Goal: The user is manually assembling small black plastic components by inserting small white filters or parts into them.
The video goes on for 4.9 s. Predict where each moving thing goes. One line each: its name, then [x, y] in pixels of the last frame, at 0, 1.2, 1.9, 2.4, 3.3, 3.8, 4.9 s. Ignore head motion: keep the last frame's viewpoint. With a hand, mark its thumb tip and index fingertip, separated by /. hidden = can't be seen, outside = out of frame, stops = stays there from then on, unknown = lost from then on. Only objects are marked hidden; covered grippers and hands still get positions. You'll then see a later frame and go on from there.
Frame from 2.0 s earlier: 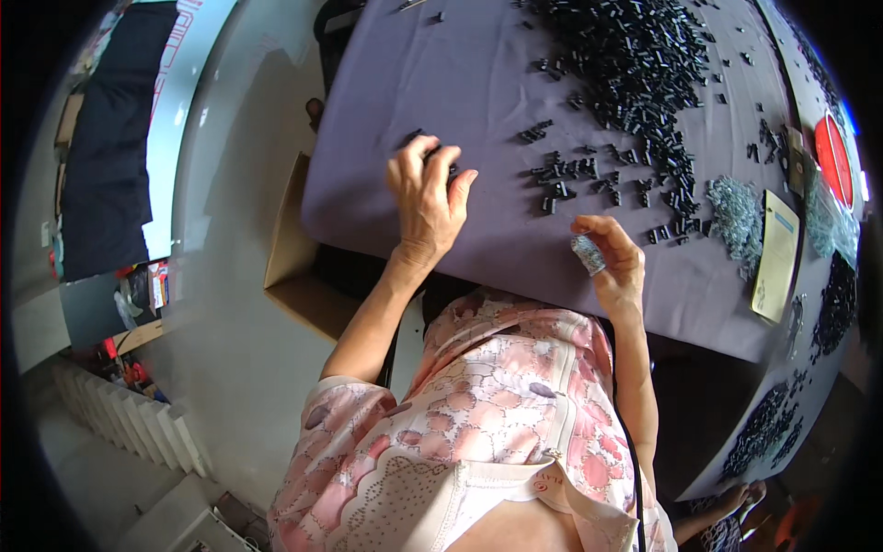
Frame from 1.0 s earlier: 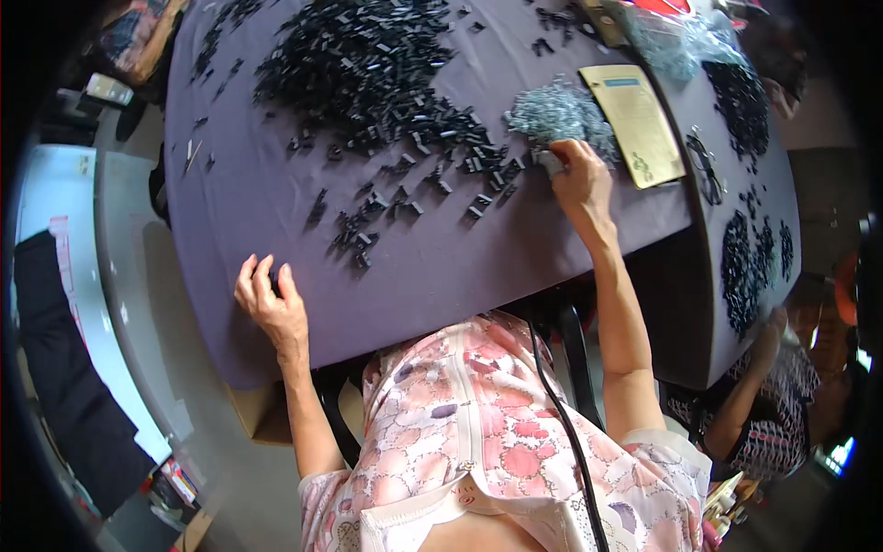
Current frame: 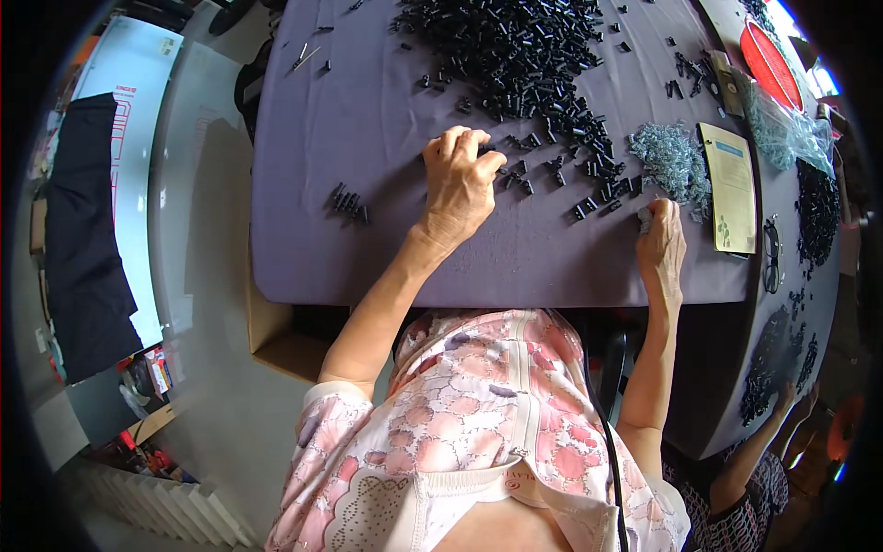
small black plastic cord lock: hidden [517, 215] [511, 240] [495, 245] [443, 233] [475, 229] [503, 218]
left hand: [490, 172]/[500, 159] [508, 219]/[512, 210] [498, 241]/[506, 227] [487, 248]/[494, 239] [434, 234]/[442, 225] [466, 228]/[473, 216] [495, 221]/[496, 199]
right hand: [656, 220]/[654, 207] [654, 232]/[647, 213] [546, 261]/[527, 233] [516, 253]/[510, 235] [509, 208]/[487, 186] [517, 245]/[499, 226] [535, 247]/[522, 223]

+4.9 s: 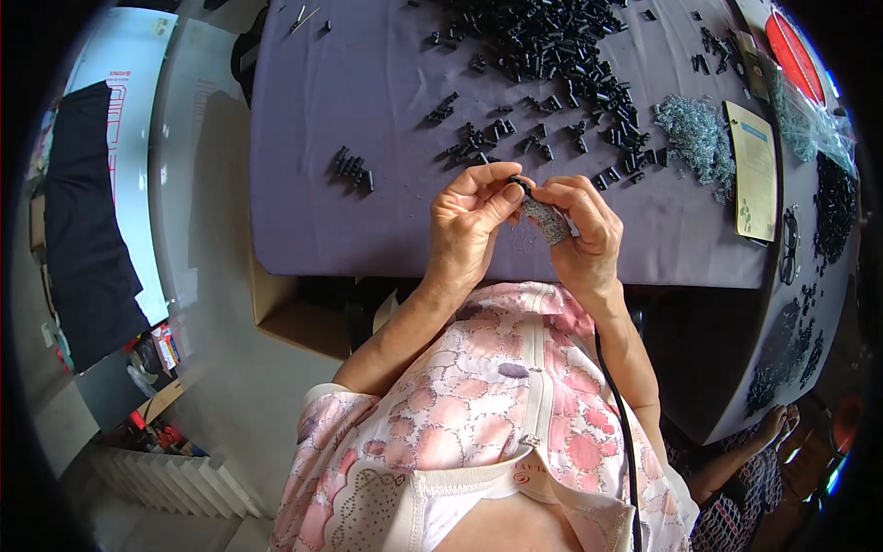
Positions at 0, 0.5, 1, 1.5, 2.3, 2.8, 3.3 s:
small black plastic cord lock: [520, 185] [509, 182] [513, 208] [511, 204] hidden hidden hidden
left hand: [511, 189]/[513, 165] [499, 186]/[505, 161] [498, 202]/[497, 168] [494, 207]/[494, 168] [390, 162]/[383, 154] [353, 173]/[353, 173] [255, 253]/[253, 252]
right hand: [553, 218]/[541, 192] [535, 206]/[536, 180] [499, 232]/[493, 190] [501, 227]/[498, 191] [508, 219]/[485, 188] [534, 218]/[502, 198] [525, 220]/[498, 198]

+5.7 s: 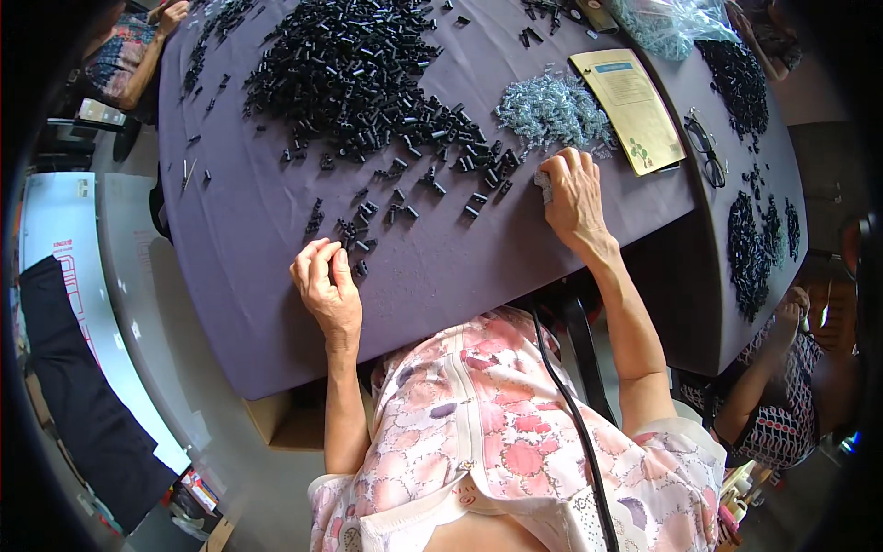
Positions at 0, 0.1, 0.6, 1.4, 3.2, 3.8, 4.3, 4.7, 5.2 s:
small black plastic cord lock: hidden hidden hidden hidden [415, 214] [421, 248] [374, 264] [355, 264] [386, 280]
left hand: [341, 250]/[337, 245] [341, 250]/[336, 244] [344, 248]/[339, 242] [374, 197]/[370, 190] [412, 217]/[408, 207] [418, 256]/[417, 244] [377, 273]/[373, 260] [351, 268]/[351, 256] [379, 285]/[381, 272]
right hand: [553, 187]/[546, 169] [556, 178]/[550, 161] [526, 179]/[514, 154] [525, 216]/[499, 192] [466, 233]/[433, 211] [445, 254]/[426, 238] [402, 246]/[384, 231] [373, 180]/[360, 173] [420, 290]/[398, 278]

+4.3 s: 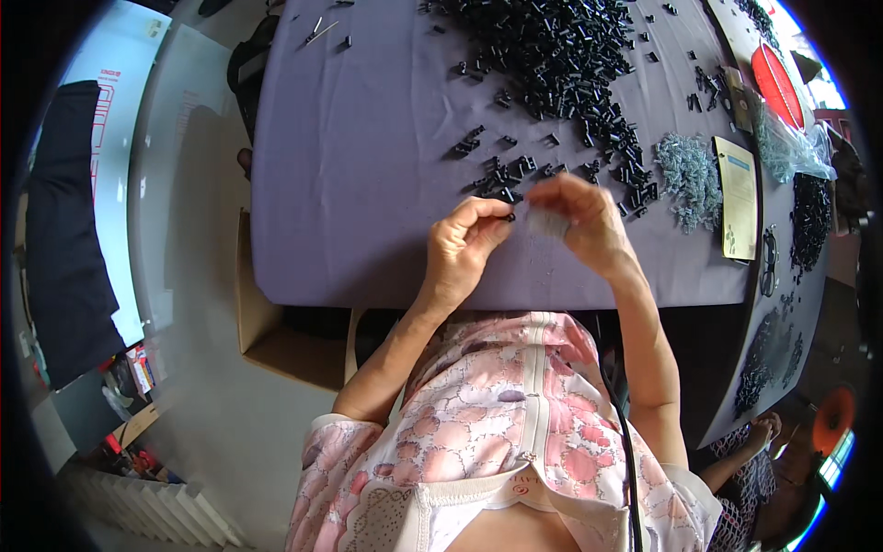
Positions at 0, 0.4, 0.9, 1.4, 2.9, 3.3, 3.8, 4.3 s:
small black plastic cord lock: [509, 217] [494, 206] [525, 238] [543, 269] [545, 280] [549, 287] stops
left hand: [507, 226]/[511, 212] [490, 209]/[493, 196] [518, 239]/[525, 228] [532, 268]/[539, 256] [538, 285]/[541, 270] [547, 293]/[547, 280] [549, 293]/[549, 277] [536, 291]/[541, 275]
right hand: [541, 213]/[532, 191] [532, 140]/[524, 126] [548, 262]/[540, 242] [554, 294]/[555, 274] [560, 296]/[562, 290] [558, 296]/[563, 293] [568, 298]/[572, 294] [557, 299]/[563, 294]

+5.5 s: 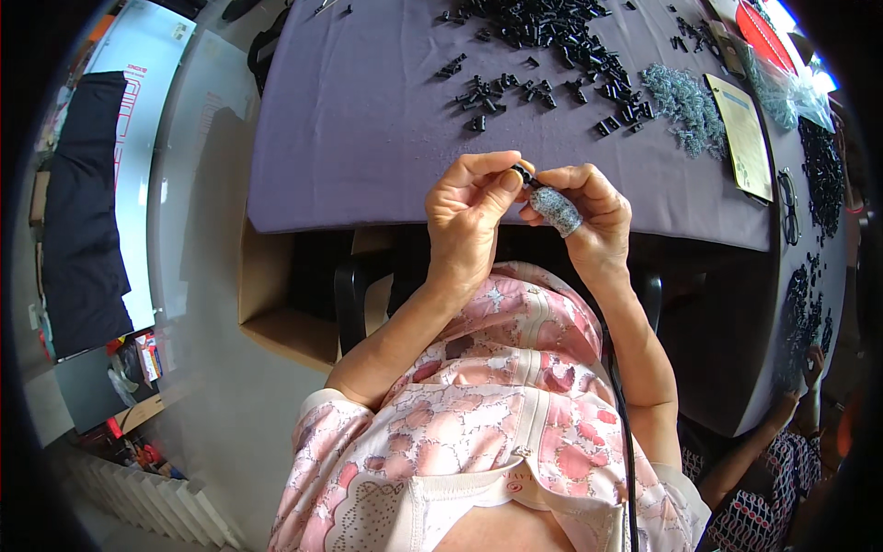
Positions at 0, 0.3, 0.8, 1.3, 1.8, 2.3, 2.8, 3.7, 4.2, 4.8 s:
small black plastic cord lock: [524, 175] [524, 177] [518, 172] [531, 193] [532, 193] [529, 190] [531, 185] [450, 146] [418, 132] hidden
left hand: [509, 175]/[512, 156] [510, 178]/[513, 162] [512, 173]/[513, 153] [523, 192]/[516, 158] [514, 184]/[517, 164] [511, 181]/[518, 164] [519, 178]/[519, 157] [433, 136]/[438, 126] [424, 136]/[425, 118] [484, 131]/[476, 124]
right hand: [542, 198]/[539, 181] [540, 200]/[538, 185] [533, 199]/[538, 182] [531, 216]/[523, 170] [536, 209]/[527, 173] [524, 208]/[523, 173] [520, 209]/[522, 171] [681, 141]/[674, 129] [683, 143]/[679, 132] [635, 177]/[631, 148]

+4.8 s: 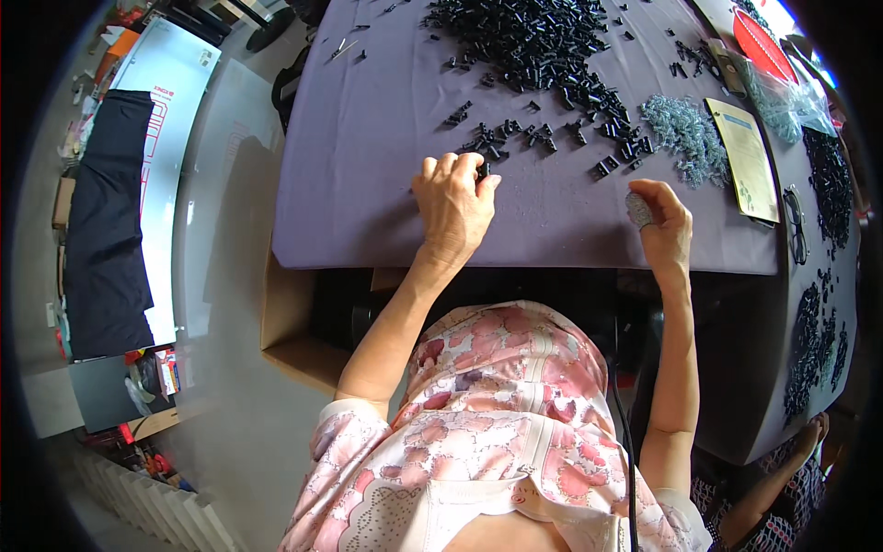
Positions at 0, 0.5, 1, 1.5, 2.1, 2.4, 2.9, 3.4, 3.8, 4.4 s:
small black plastic plunger piece: hidden hidden hidden [519, 205] [495, 190] [484, 183] [467, 172] [467, 172] [467, 172] hidden
small black plastic barrel piece: hidden hidden hidden hidden hidden hidden [524, 198] [527, 220] [488, 204] [470, 192]
left hand: [491, 176]/[483, 169] [483, 177]/[482, 167] [485, 182]/[485, 166] [522, 209]/[521, 198] [479, 180]/[477, 176] [503, 170]/[488, 169] [522, 204]/[520, 194] [522, 224]/[525, 212] [488, 211]/[487, 200] [472, 200]/[470, 189]
right hand: [638, 212]/[632, 184] [626, 228]/[615, 196] [614, 233]/[601, 202] [550, 222]/[540, 197] [571, 220]/[555, 192] [577, 224]/[563, 196] [555, 222]/[547, 197] [549, 235]/[540, 212] [521, 216]/[499, 188] [499, 180]/[487, 161]

